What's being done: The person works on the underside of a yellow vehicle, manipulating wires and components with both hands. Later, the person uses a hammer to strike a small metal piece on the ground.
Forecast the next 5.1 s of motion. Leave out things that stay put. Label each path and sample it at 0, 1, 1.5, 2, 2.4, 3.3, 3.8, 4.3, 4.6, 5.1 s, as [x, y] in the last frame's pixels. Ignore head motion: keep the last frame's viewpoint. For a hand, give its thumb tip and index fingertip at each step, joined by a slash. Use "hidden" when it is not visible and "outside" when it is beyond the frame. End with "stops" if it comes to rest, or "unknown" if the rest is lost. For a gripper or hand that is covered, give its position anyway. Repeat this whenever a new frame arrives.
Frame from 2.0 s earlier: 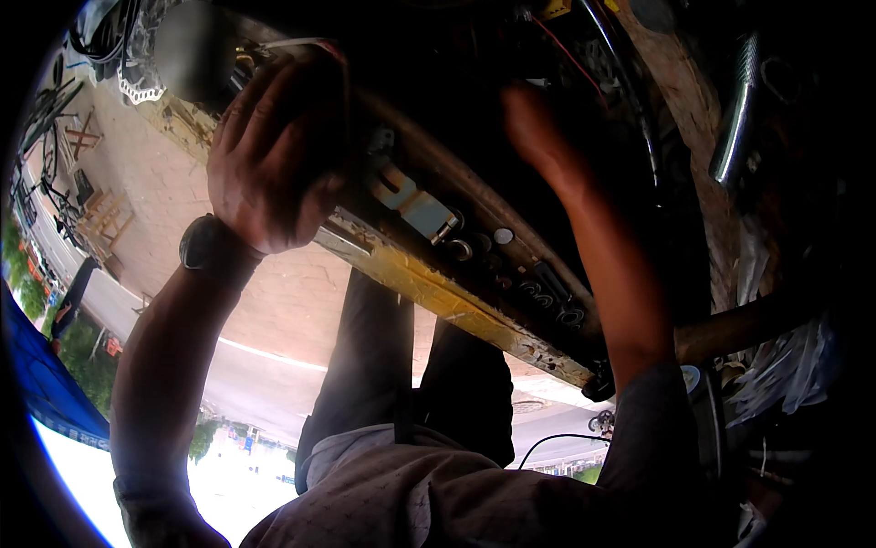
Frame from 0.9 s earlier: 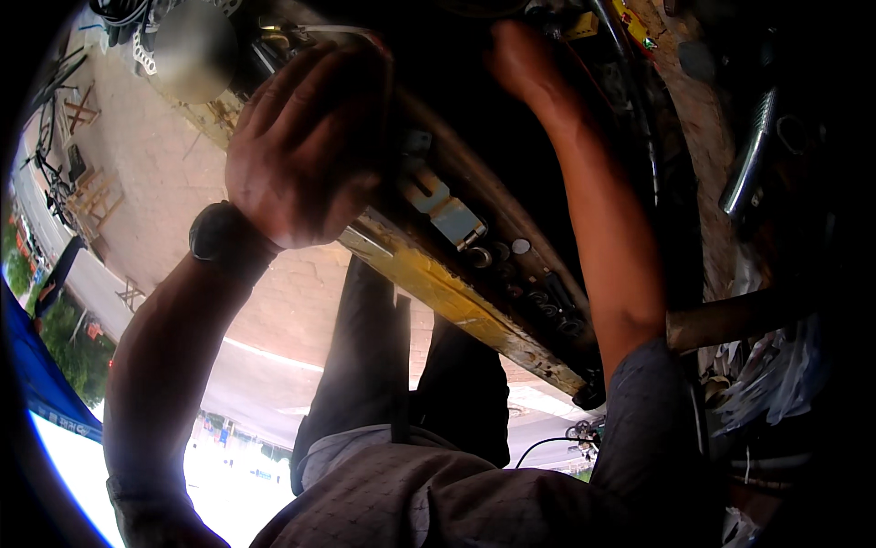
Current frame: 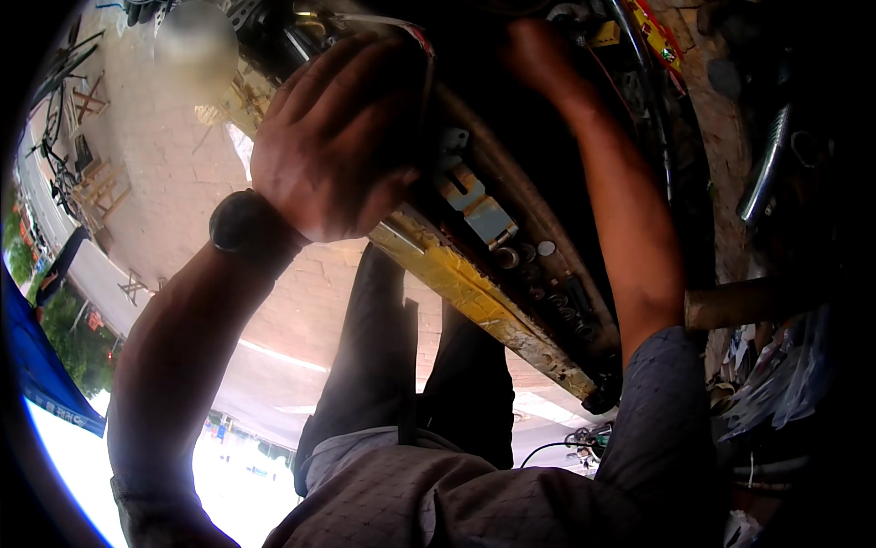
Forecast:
right hand: [493, 43]/[502, 41] [489, 232]/[497, 222] [546, 131]/[544, 129] [545, 97]/[554, 101] [544, 122]/[545, 90] [528, 120]/[527, 117] [525, 109]/[546, 67] [515, 128]/[509, 95] [537, 106]/[544, 79] [529, 95]/[536, 83]

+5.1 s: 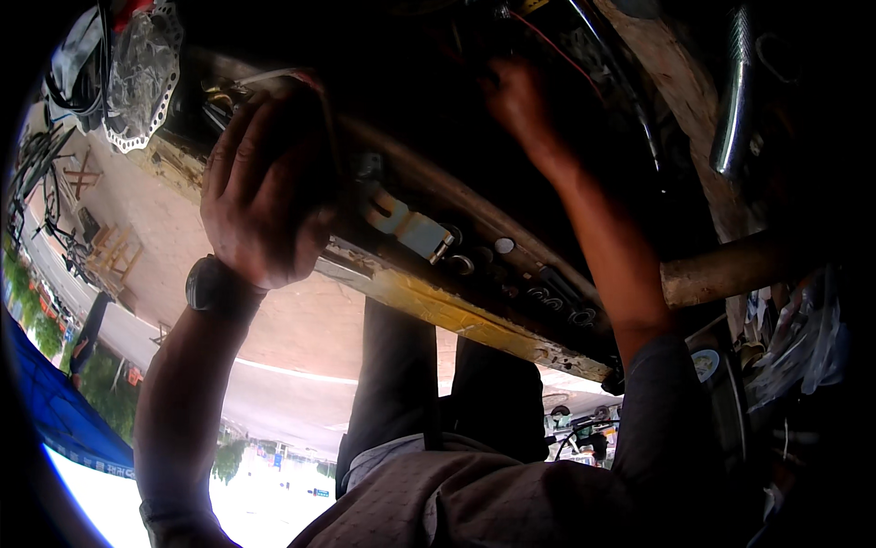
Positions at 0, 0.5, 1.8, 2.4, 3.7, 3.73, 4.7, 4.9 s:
right hand: [479, 82]/[483, 67] [543, 136]/[532, 123] [498, 138]/[498, 113] [527, 84]/[526, 76] [528, 83]/[512, 56] [529, 80]/[516, 54] [513, 68]/[506, 59] [510, 72]/[501, 62]

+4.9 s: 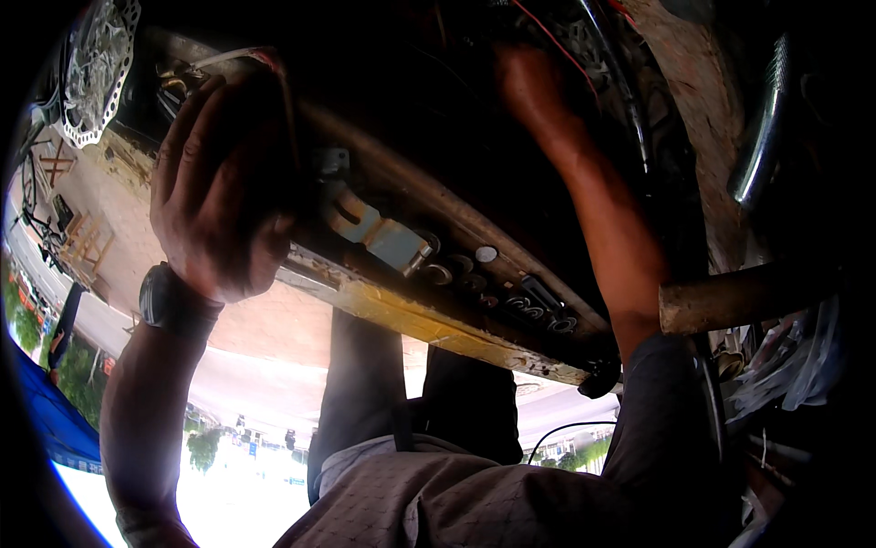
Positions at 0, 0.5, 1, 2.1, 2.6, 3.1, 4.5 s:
right hand: [501, 62]/[492, 51] [505, 73]/[504, 75] [499, 66]/[491, 58] [496, 64]/[494, 58] [503, 54]/[501, 45] [545, 56]/[538, 51] [502, 157]/[503, 122]

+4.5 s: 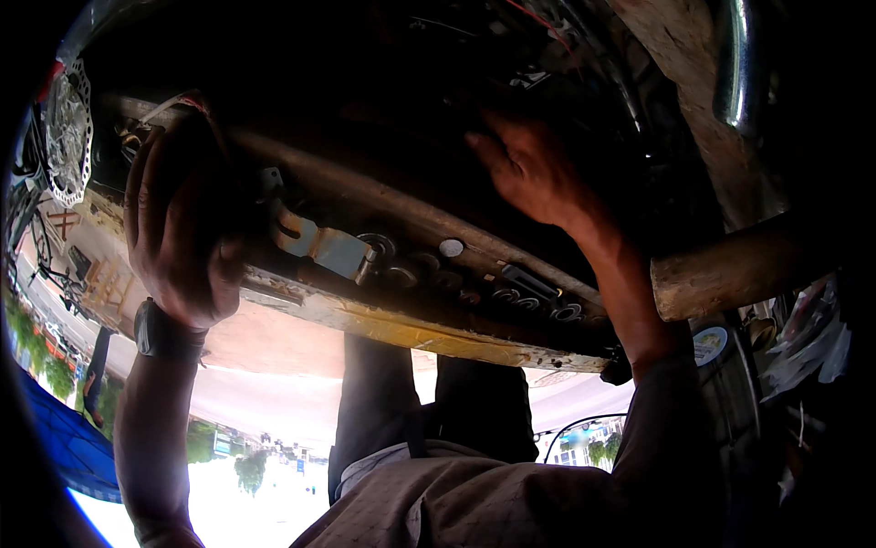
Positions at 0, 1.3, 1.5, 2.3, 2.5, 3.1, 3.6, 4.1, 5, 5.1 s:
right hand: [469, 141]/[466, 104] [505, 21]/[509, 11] [494, 38]/[498, 32] [465, 58]/[479, 24] [461, 61]/[471, 19] [436, 51]/[455, 15] [442, 68]/[457, 36] [454, 68]/[471, 39] [465, 76]/[484, 29] [465, 76]/[484, 29]

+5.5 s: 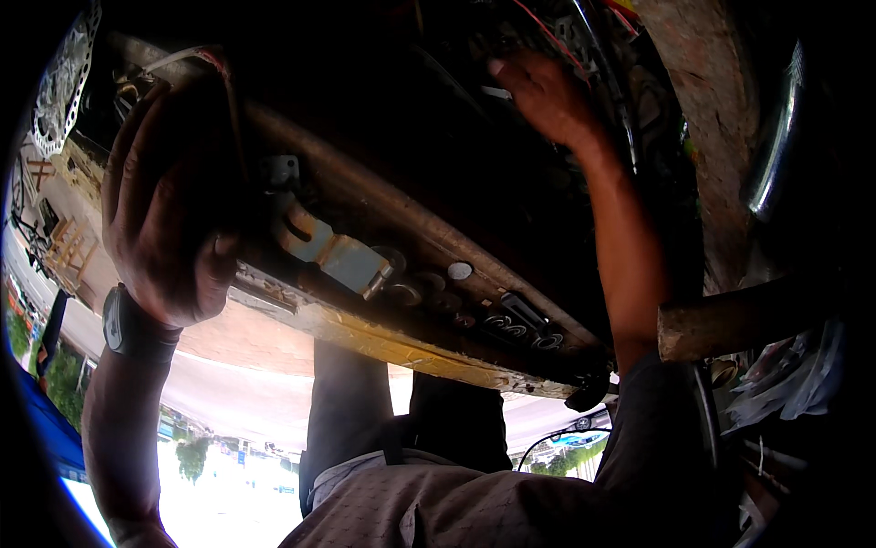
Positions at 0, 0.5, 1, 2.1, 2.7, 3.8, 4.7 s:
right hand: [495, 68]/[508, 71] [510, 43]/[515, 39] [512, 42]/[514, 31] [522, 115]/[514, 102] [480, 70]/[489, 42] [477, 79]/[483, 63] [508, 55]/[498, 34]

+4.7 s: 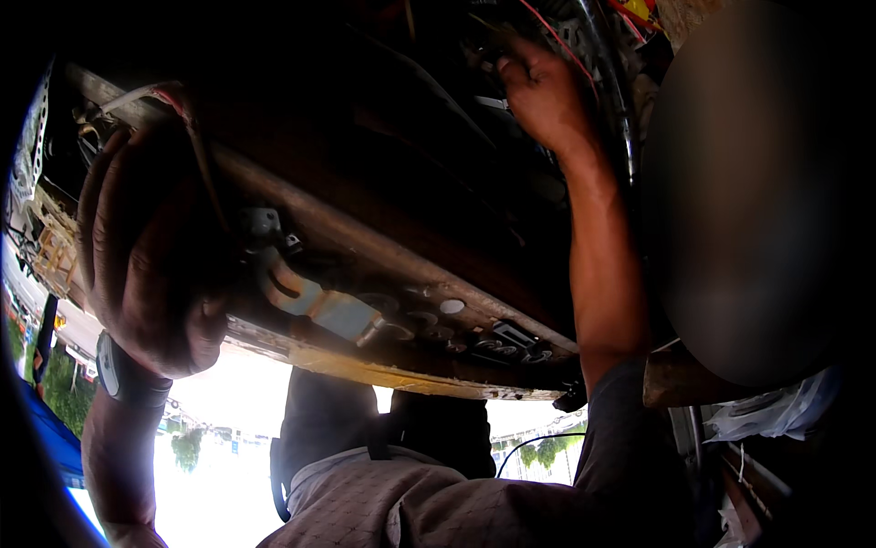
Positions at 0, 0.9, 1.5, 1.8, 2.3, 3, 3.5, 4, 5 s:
small threaded metal screw: hidden hidden hidden hidden hidden [522, 115] [496, 227] [472, 290] hidden
left hand: [205, 295]/[177, 170] [199, 293]/[179, 173] [201, 295]/[177, 172] [199, 293]/[178, 172] [201, 292]/[175, 173] [211, 261]/[190, 166] [215, 245]/[185, 168] [214, 272]/[178, 188] [205, 263]/[175, 137]
right hand: [505, 59]/[494, 34] [498, 48]/[500, 20] [498, 47]/[502, 38] [494, 45]/[503, 39] [502, 37]/[511, 32] [533, 136]/[521, 130] [487, 247]/[477, 194] [479, 299]/[483, 288] [525, 64]/[523, 39]

